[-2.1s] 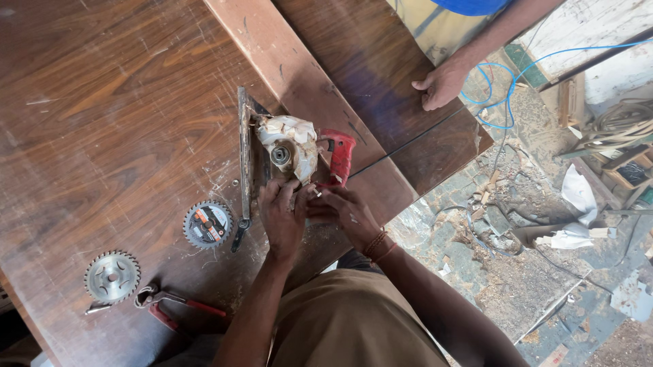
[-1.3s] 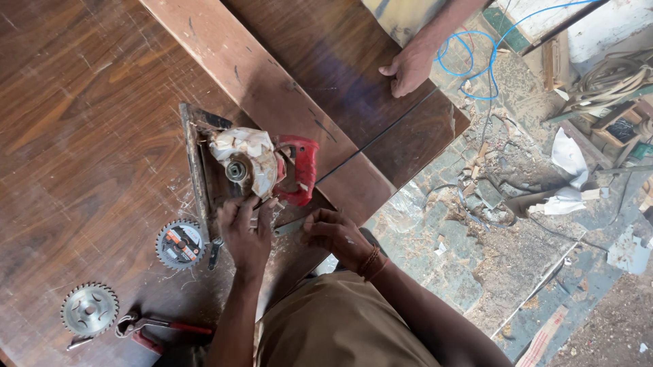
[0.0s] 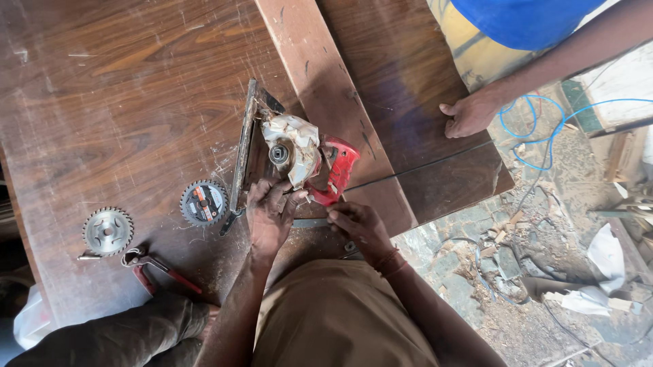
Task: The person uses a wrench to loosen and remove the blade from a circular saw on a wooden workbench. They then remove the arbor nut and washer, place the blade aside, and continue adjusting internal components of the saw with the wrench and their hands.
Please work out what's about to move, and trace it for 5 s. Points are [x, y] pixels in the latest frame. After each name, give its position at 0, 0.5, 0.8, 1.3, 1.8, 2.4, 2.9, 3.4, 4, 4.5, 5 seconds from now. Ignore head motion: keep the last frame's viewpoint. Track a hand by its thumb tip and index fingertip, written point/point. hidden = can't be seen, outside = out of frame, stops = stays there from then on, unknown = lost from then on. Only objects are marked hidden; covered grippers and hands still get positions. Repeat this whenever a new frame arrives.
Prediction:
right hand: [334, 215]/[329, 213] [310, 209]/[312, 199] [313, 204]/[315, 197] [331, 193]/[316, 201] [306, 238]/[297, 222] [322, 216]/[325, 196] [308, 230]/[306, 210] [306, 231]/[301, 208] [314, 214]/[316, 196] [315, 227]/[307, 213] [312, 210]/[310, 194]

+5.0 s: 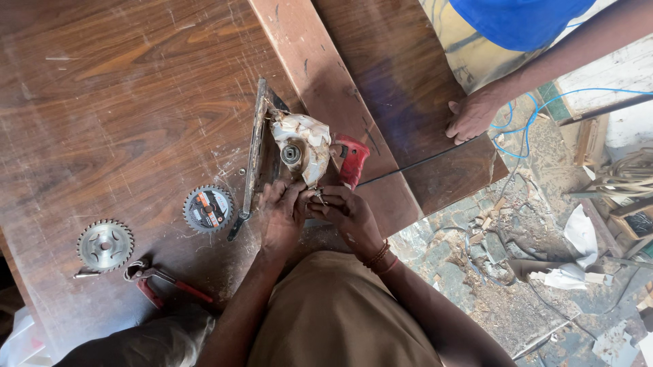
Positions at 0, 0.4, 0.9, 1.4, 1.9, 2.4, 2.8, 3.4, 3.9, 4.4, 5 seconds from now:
left hand: [307, 195]/[305, 187] [310, 194]/[306, 187] [309, 193]/[306, 186] [308, 194]/[304, 186] [306, 197]/[305, 184] [300, 202]/[304, 186] [300, 214]/[305, 185] [303, 210]/[308, 184] [304, 198]/[306, 184] [300, 203]/[304, 185] [300, 207]/[305, 184]
right hand: [325, 209]/[321, 193] [323, 208]/[320, 195] [327, 214]/[328, 204] [312, 202]/[313, 193] [320, 216]/[320, 207] [329, 211]/[335, 203] [328, 210]/[329, 202] [320, 222]/[314, 215] [321, 242]/[314, 221] [320, 236]/[311, 219] [327, 207]/[332, 193]

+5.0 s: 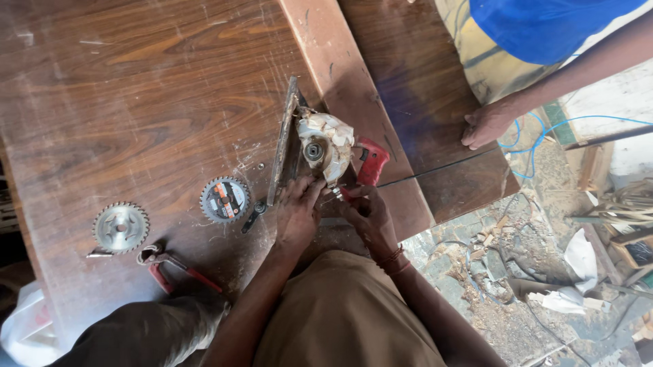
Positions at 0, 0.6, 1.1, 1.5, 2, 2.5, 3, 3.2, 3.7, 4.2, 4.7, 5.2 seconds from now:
right hand: [344, 205]/[349, 191] [333, 232]/[328, 208] [338, 193]/[333, 200] [340, 189]/[328, 202] [346, 192]/[332, 202] [345, 189]/[334, 201] [343, 190]/[331, 197] stops

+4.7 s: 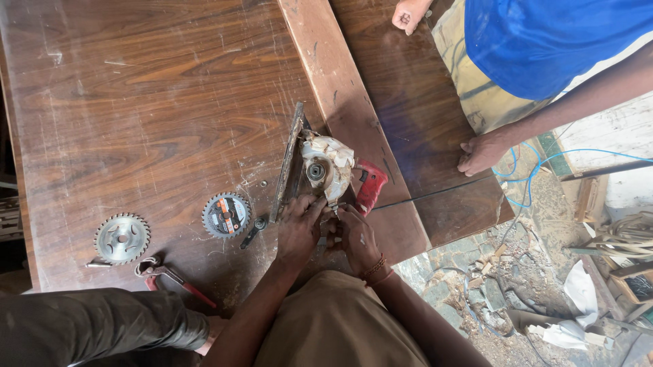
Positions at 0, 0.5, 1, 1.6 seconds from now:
left hand: [315, 219]/[324, 200] [322, 218]/[325, 201] [321, 223]/[325, 199] [320, 233]/[325, 213]
right hand: [342, 211]/[333, 217] [341, 208]/[332, 218] [338, 207]/[333, 217] [364, 223]/[363, 211]

